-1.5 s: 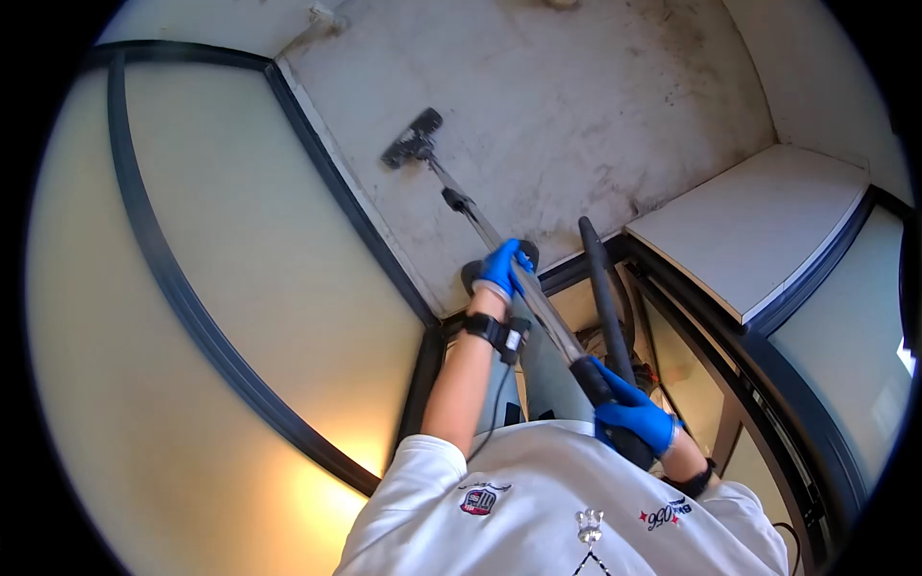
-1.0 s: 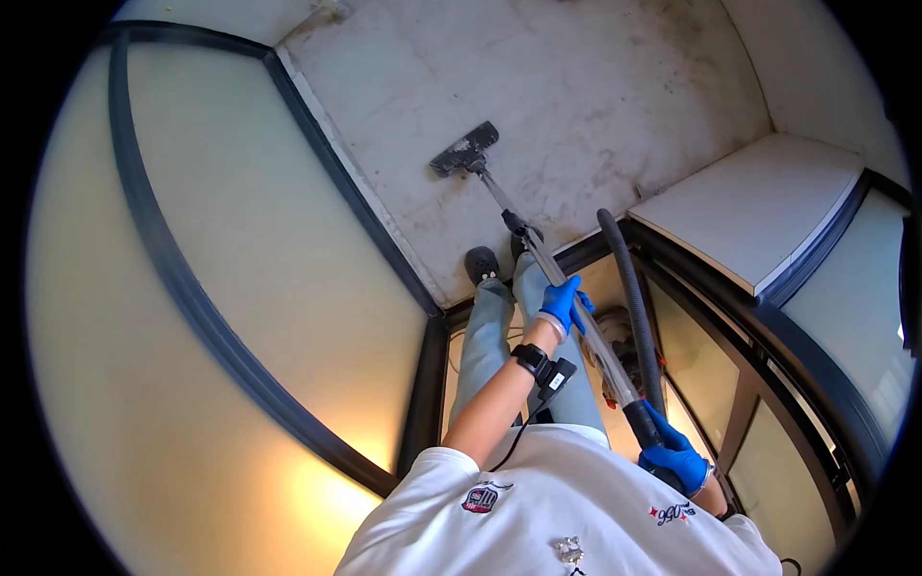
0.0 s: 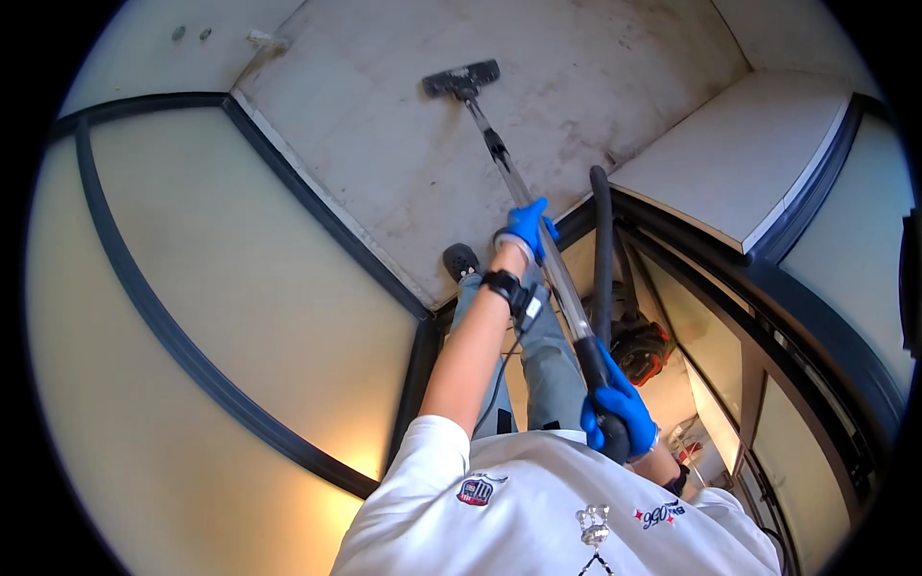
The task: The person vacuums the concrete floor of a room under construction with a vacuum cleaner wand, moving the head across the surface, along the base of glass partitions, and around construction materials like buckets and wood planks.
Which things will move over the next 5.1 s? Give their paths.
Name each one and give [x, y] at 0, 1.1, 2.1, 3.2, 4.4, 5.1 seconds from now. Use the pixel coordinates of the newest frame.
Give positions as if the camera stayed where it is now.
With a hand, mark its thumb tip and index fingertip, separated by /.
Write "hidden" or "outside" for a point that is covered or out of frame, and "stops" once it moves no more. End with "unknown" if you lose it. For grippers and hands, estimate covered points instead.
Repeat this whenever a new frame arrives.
vacuum cleaner wand with floor head and hose: [523, 202] [620, 224] [623, 292] [677, 83] [681, 263] [701, 75]
left hand: [547, 196]/[550, 214] [630, 230]/[622, 248] [636, 331]/[618, 334] [557, 307]/[558, 308] [536, 344]/[544, 349] [546, 360]/[546, 354]
right hand: [604, 391]/[597, 346] [671, 375]/[653, 344] [654, 461]/[637, 441] [692, 142]/[680, 150] [686, 388]/[685, 356] [711, 131]/[702, 139]

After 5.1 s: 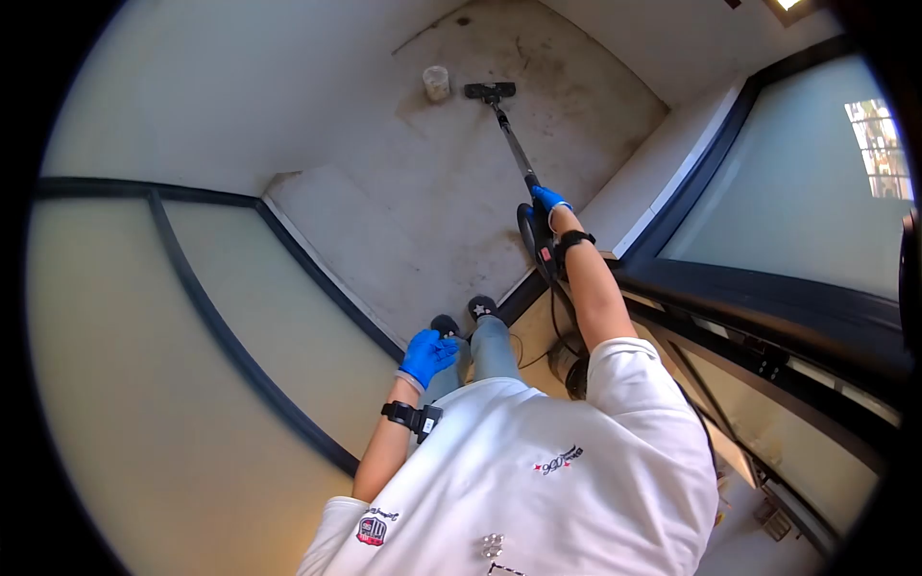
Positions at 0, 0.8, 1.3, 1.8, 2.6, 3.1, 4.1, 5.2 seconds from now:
vacuum cleaner wand with floor head and hose: [517, 151] [527, 155] [535, 60] [506, 88] [484, 106] [526, 65] [519, 57] [466, 227]
left hand: [435, 329]/[438, 328] [495, 220]/[488, 219] [491, 100]/[489, 114] [501, 118]/[497, 120] [469, 128]/[463, 129] [524, 85]/[517, 90] [516, 77]/[509, 82] [485, 250]/[483, 264]
right hand: [532, 183]/[531, 190] [532, 210]/[534, 210] [529, 94]/[534, 103] [461, 112]/[481, 121] [412, 120]/[427, 139] [482, 70]/[488, 84] [486, 72]/[506, 85] [464, 311]/[488, 293]

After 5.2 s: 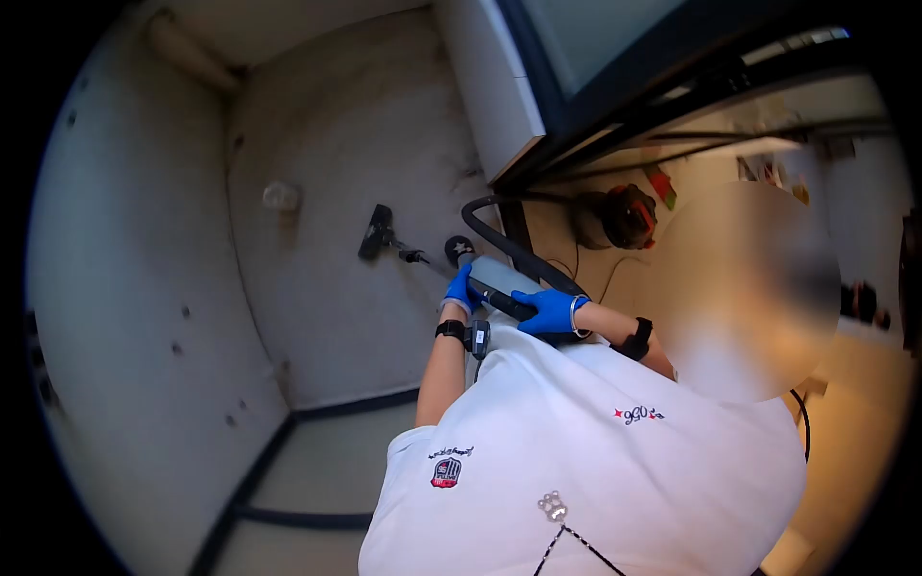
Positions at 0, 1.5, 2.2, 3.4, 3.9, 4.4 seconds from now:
vacuum cleaner wand with floor head and hose: [439, 268] [518, 301] [599, 296] [498, 345] [507, 349] [478, 380]
left hand: [468, 259]/[480, 268] [524, 286]/[522, 293] [646, 299]/[634, 309] [504, 323]/[507, 325] [554, 321]/[556, 324] [499, 356]/[503, 358]
right hand: [524, 327]/[518, 290] [604, 356]/[594, 324] [714, 347]/[710, 324] [595, 357]/[564, 342] [643, 359]/[611, 344] [578, 393]/[550, 380]

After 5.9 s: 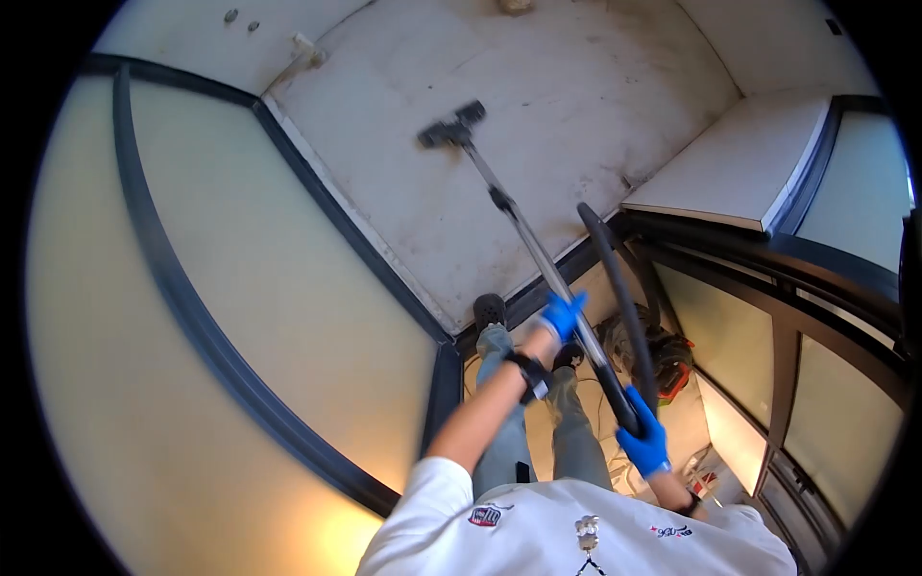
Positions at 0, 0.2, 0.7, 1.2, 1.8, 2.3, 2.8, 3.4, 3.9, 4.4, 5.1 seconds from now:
vacuum cleaner wand with floor head and hose: [542, 262] [584, 305] [533, 102] [611, 325] [607, 388] [587, 393] [568, 414] [650, 393] [629, 384] [588, 385] [587, 410]
left hand: [585, 290]/[579, 302] [630, 350]/[602, 357] [533, 283]/[538, 282] [588, 345]/[584, 346] [617, 378]/[619, 384] [603, 374]/[607, 380] [569, 386]/[573, 392] [657, 377]/[650, 385] [629, 381]/[616, 377] [583, 361]/[581, 372] [563, 386]/[560, 394]
right hand: [621, 428]/[632, 391] [651, 474]/[665, 440] [546, 178]/[561, 149] [649, 445]/[668, 410] [690, 491]/[686, 472] [685, 501]/[690, 470] [654, 509]/[661, 485] [674, 513]/[689, 487] [652, 522]/[667, 493] [630, 510]/[642, 482] [628, 522]/[638, 493]

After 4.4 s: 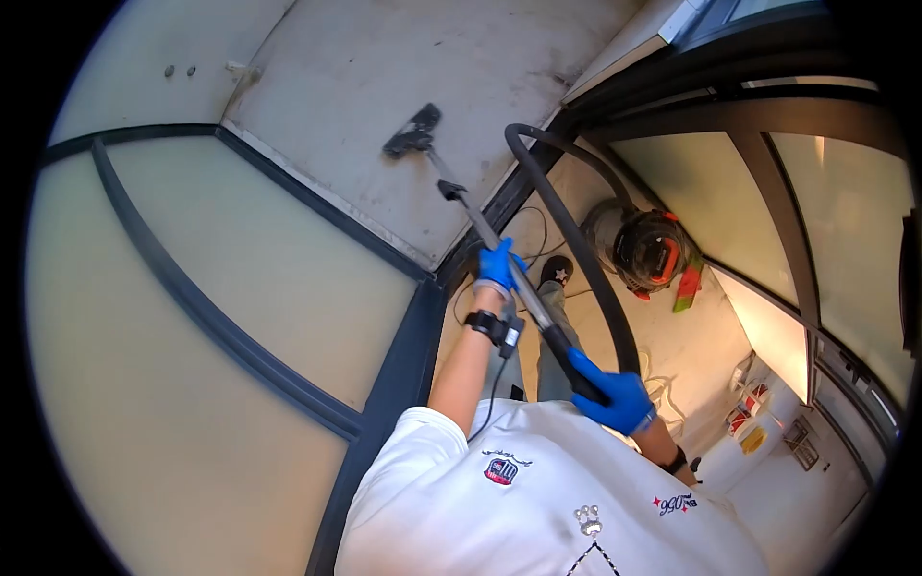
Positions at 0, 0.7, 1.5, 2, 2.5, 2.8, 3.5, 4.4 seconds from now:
vacuum cleaner wand with floor head and hose: [493, 245] [509, 278] [620, 447] [562, 544] outside [390, 565] [309, 562] [251, 519]
left hand: [508, 235]/[511, 248] [504, 272]/[504, 281] [609, 389]/[607, 388] [567, 485]/[571, 481] [436, 542]/[439, 538] [381, 541]/[385, 543] [307, 517]/[309, 518] [248, 479]/[252, 479]
right hand: [580, 396]/[580, 350] [581, 414]/[593, 373] [680, 522]/[687, 509] outside outside [481, 574]/outside outside outside/[296, 572]

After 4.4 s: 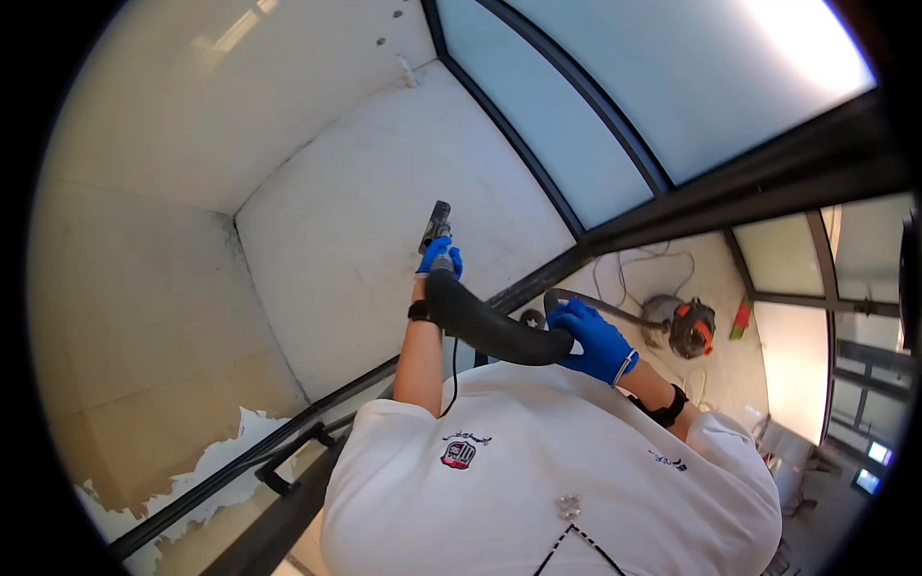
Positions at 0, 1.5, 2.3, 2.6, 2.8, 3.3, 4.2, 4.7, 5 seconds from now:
vacuum cleaner wand with floor head and hose: [441, 262] [468, 192] [419, 130] [448, 172] [484, 220] [441, 191] [377, 232] [364, 240] [344, 230]
left hand: [449, 235]/[446, 241] [482, 200]/[477, 210] [434, 147]/[432, 157] [465, 197]/[460, 208] [508, 248]/[503, 260] [468, 205]/[469, 215] [411, 235]/[415, 245] [394, 248]/[399, 259] [374, 241]/[382, 252]
right hand: [559, 351]/[553, 316] [507, 307]/[530, 275] [403, 172]/[429, 162] [425, 234]/[460, 225] [487, 320]/[524, 284] [501, 244]/[511, 205] [422, 339]/[436, 302] [385, 350]/[402, 321] [347, 325]/[366, 309]

